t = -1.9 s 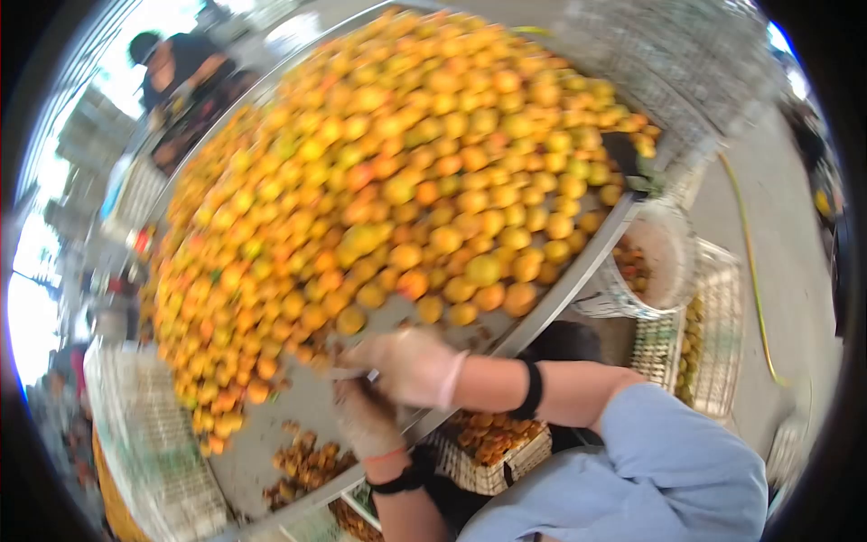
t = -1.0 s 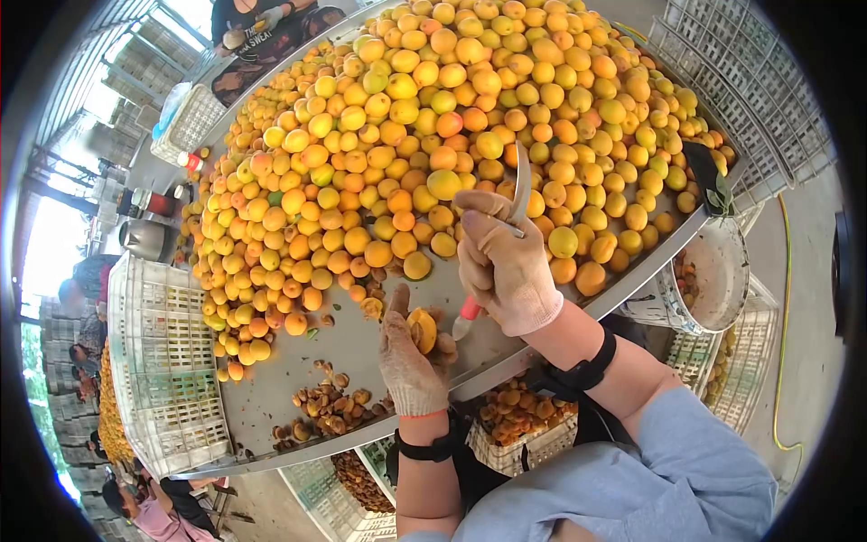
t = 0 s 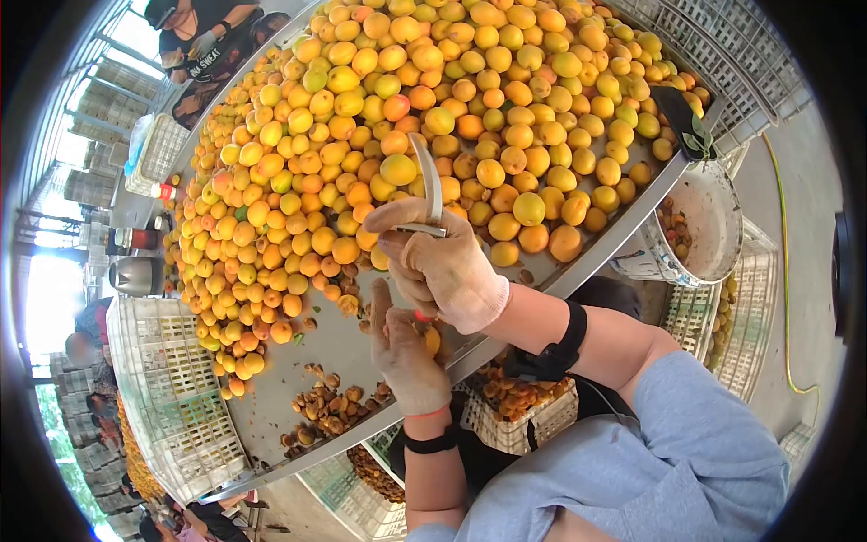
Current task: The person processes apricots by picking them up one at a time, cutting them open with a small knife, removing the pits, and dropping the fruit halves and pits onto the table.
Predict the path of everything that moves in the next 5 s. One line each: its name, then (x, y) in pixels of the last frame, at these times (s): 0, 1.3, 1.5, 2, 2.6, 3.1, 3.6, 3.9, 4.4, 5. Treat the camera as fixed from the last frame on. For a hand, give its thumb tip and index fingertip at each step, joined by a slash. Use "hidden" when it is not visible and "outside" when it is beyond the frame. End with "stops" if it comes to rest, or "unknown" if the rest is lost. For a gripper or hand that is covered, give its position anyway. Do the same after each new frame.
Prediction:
small curved knife with red handle: (432, 230) (422, 246) (404, 310) (476, 177) (505, 186) (438, 297) (434, 292) (440, 294) (449, 288) (445, 275)
apricot: (429, 339) (413, 337) (404, 325) (449, 385) hidden hidden hidden hidden hidden hidden
apricot: hidden hidden hidden hidden (391, 248) (392, 273) (406, 271) (402, 278) (427, 274) (441, 259)
left hand: (390, 311)/(377, 288) (377, 305)/(395, 285) (367, 289)/(385, 275) (429, 366)/(426, 334) (411, 253)/(395, 252) (386, 277)/(377, 244) (422, 271)/(384, 251) (418, 275)/(392, 262) (458, 281)/(408, 252) (459, 262)/(419, 226)
right hand: (397, 249)/(373, 231) (392, 289)/(366, 256) (432, 317)/(422, 302) (456, 176)/(438, 165) (488, 193)/(474, 192) (450, 317)/(437, 306) (448, 307)/(438, 303) (446, 305)/(433, 301) (446, 297)/(427, 290) (457, 282)/(445, 275)

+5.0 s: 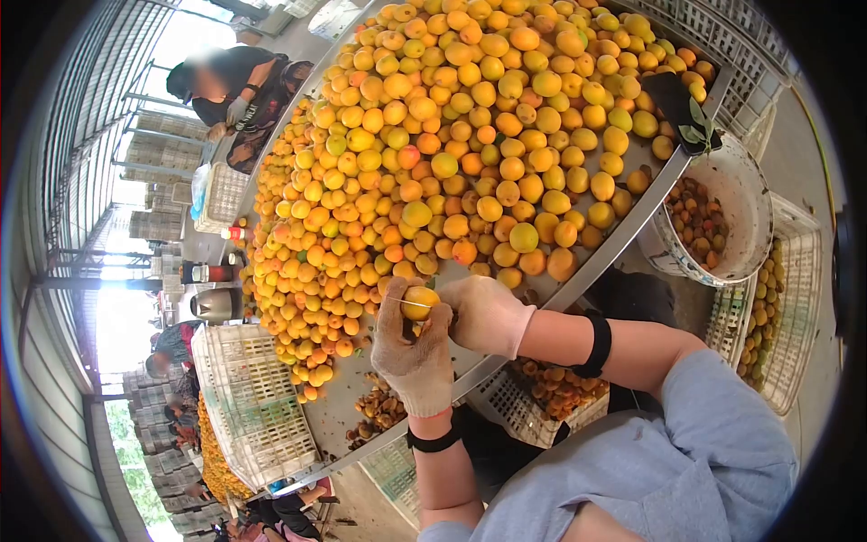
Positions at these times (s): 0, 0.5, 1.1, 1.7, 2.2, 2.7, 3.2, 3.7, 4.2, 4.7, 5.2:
small curved knife with red handle: (436, 309) (462, 294) (441, 308) (482, 236) (450, 266) (468, 213) (472, 217) (427, 294) (419, 321) (412, 325) (429, 295)
apricot: (419, 304) (385, 306) (385, 331) (456, 330) (450, 339) (373, 338) hidden hidden hidden hidden hidden
apricot: hidden hidden hidden hidden hidden hidden (388, 285) (367, 308) (386, 313) (408, 324) (410, 318)
left hand: (430, 306)/(403, 281) (402, 307)/(384, 285) (353, 334)/(370, 307) (414, 312)/(462, 310) (413, 314)/(459, 322) (387, 325)/(379, 317) (394, 291)/(378, 276) (350, 319)/(364, 287) (379, 314)/(380, 293) (419, 323)/(392, 303) (418, 327)/(385, 301)
right hand: (443, 315)/(438, 308) (459, 313)/(444, 308) (432, 340)/(429, 331) (448, 239)/(432, 226) (428, 240)/(417, 234) (443, 226)/(430, 222) (448, 231)/(434, 223) (425, 313)/(419, 313) (424, 332)/(424, 328) (434, 360)/(437, 363) (412, 313)/(415, 304)

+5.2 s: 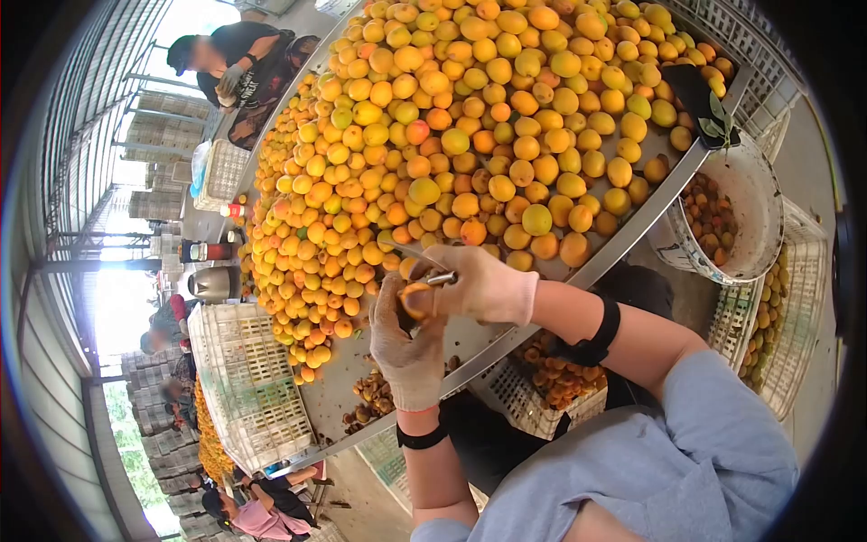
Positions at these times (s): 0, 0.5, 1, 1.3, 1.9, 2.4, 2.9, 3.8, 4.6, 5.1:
small curved knife with red handle: (438, 275) (439, 276) (500, 209) (491, 240) (462, 238) (415, 285) (430, 270) (441, 264) (436, 294) (436, 298)
apricot: (416, 299) (392, 309) (447, 312) (457, 312) (446, 316) (399, 298) (392, 319) hidden hidden hidden
apricot: hidden hidden hidden hidden hidden hidden hidden (399, 270) (412, 289) (417, 289)
left hand: (424, 309)/(390, 281) (362, 309)/(382, 283) (417, 302)/(442, 290) (432, 300)/(454, 293) (416, 295)/(450, 302) (373, 302)/(389, 277) (371, 321)/(387, 305) (399, 277)/(396, 265) (416, 294)/(388, 278) (438, 296)/(401, 270)
right hand: (419, 294)/(422, 284) (417, 302)/(415, 303) (458, 217)/(442, 207) (445, 246)/(426, 236) (449, 210)/(436, 198) (414, 282)/(398, 268) (428, 286)/(432, 265) (442, 283)/(437, 280) (432, 309)/(436, 310) (431, 308)/(430, 306)

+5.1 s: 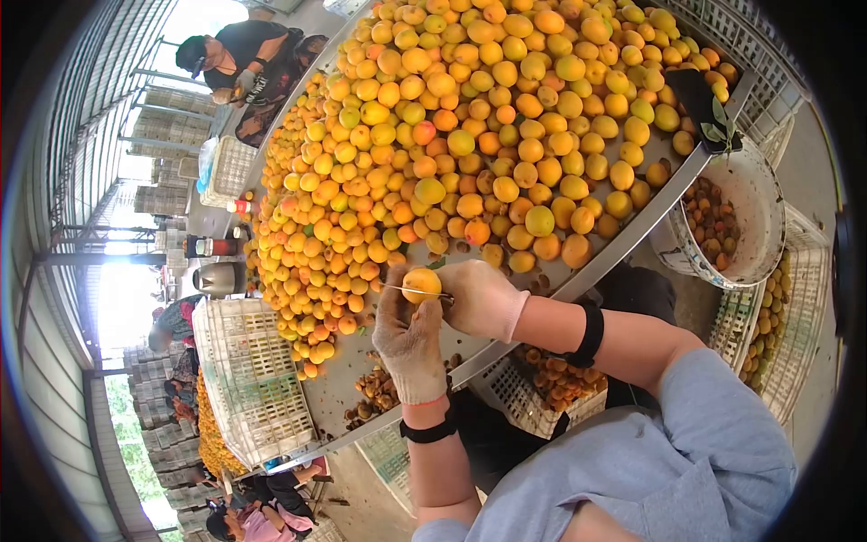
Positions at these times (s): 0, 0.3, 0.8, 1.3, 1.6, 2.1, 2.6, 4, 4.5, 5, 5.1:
small curved knife with red handle: (439, 295) (421, 284) (438, 282) (452, 258) (448, 264) (445, 302) (481, 242) (485, 244) (480, 231) (486, 219) (461, 232)
apricot: (421, 286) (425, 281) (408, 284) (417, 277) (423, 301) (426, 339) (455, 328) (460, 327) (466, 332) (449, 328) (435, 321)
left hand: (441, 293)/(406, 267) (438, 284)/(406, 262) (395, 290)/(385, 272) (412, 292)/(408, 275) (428, 351)/(423, 322) (455, 346)/(441, 321) (424, 325)/(455, 314) (434, 316)/(457, 318) (439, 317)/(469, 317) (427, 316)/(457, 307) (413, 315)/(431, 303)
right hand: (434, 305)/(433, 304) (441, 309)/(439, 304) (424, 304)/(409, 270) (426, 270)/(420, 271) (428, 284)/(425, 301) (427, 325)/(420, 327) (441, 250)/(422, 235) (445, 247)/(424, 237) (449, 238)/(431, 227) (457, 222)/(440, 207) (442, 246)/(427, 233)

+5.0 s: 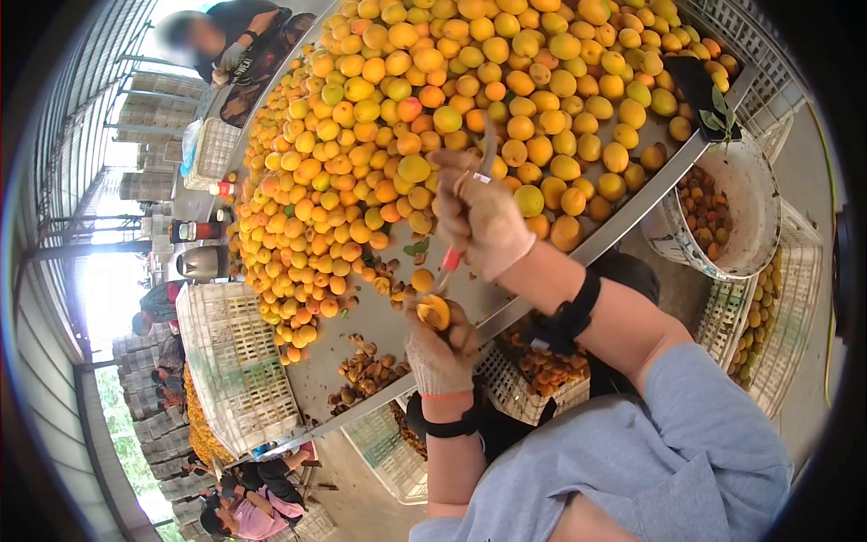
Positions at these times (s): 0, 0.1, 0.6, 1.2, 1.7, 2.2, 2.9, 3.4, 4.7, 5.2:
small curved knife with red handle: (471, 196) (445, 210) (420, 253) (474, 163) (485, 171) (434, 281) (431, 287) (427, 298) (428, 289) (445, 270)
apricot: (432, 312) (418, 304) (391, 316) (438, 304) hidden hidden hidden hidden hidden hidden
apricot: hidden hidden hidden hidden (422, 222) (380, 274) (401, 280) (400, 292) (412, 276) (367, 287)
left hand: (409, 299)/(440, 290) (394, 298)/(413, 285) (377, 311)/(389, 296) (453, 311)/(436, 292) (434, 215)/(425, 217) (352, 294)/(383, 253) (416, 280)/(390, 266) (406, 291)/(383, 269) (421, 279)/(400, 253) (383, 291)/(365, 267)
right hand: (440, 199)/(423, 184) (425, 225)/(409, 211) (422, 286)/(417, 274) (439, 173)/(441, 162) (458, 183)/(448, 170) (444, 296)/(434, 291) (435, 296)/(432, 291) (439, 308)/(437, 307) (435, 299)/(434, 299) (437, 292)/(442, 290)

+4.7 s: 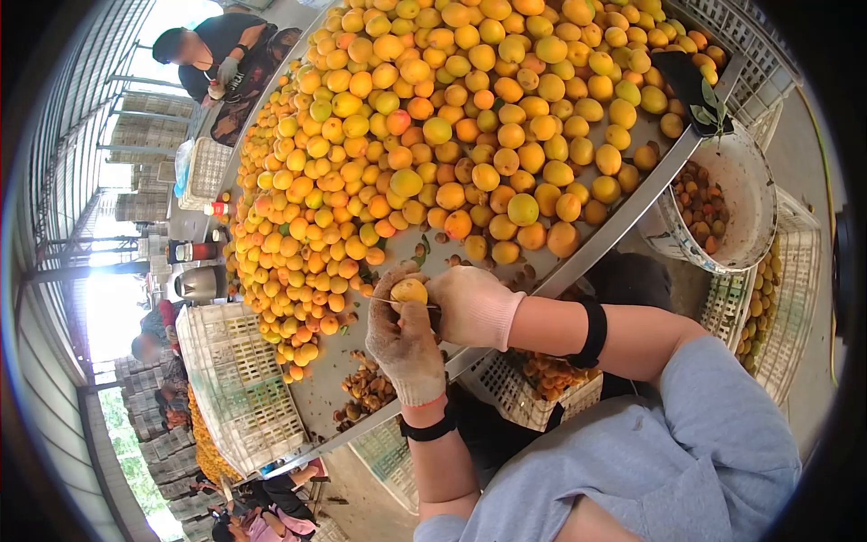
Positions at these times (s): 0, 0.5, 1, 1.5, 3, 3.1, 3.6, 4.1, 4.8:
small curved knife with red handle: (427, 305) (443, 285) (421, 274) (423, 272) (433, 283) (432, 258) (477, 188) (448, 187) (437, 202)
apricot: (409, 294) (365, 307) (388, 321) (412, 323) (437, 336) (428, 316) (449, 297) (449, 304) (451, 306)
left hand: (419, 297)/(396, 271) (381, 310)/(362, 286) (366, 316)/(369, 294) (411, 301)/(409, 295) (421, 317)/(441, 304) (401, 305)/(431, 295) (421, 294)/(448, 289) (429, 299)/(450, 304) (431, 295)/(445, 293)
right hand: (434, 315)/(433, 314) (436, 308)/(441, 306) (403, 301)/(403, 301) (405, 301)/(404, 293) (421, 314)/(414, 293) (412, 281)/(403, 262) (430, 175)/(415, 166) (411, 179)/(396, 177) (400, 207)/(384, 200)

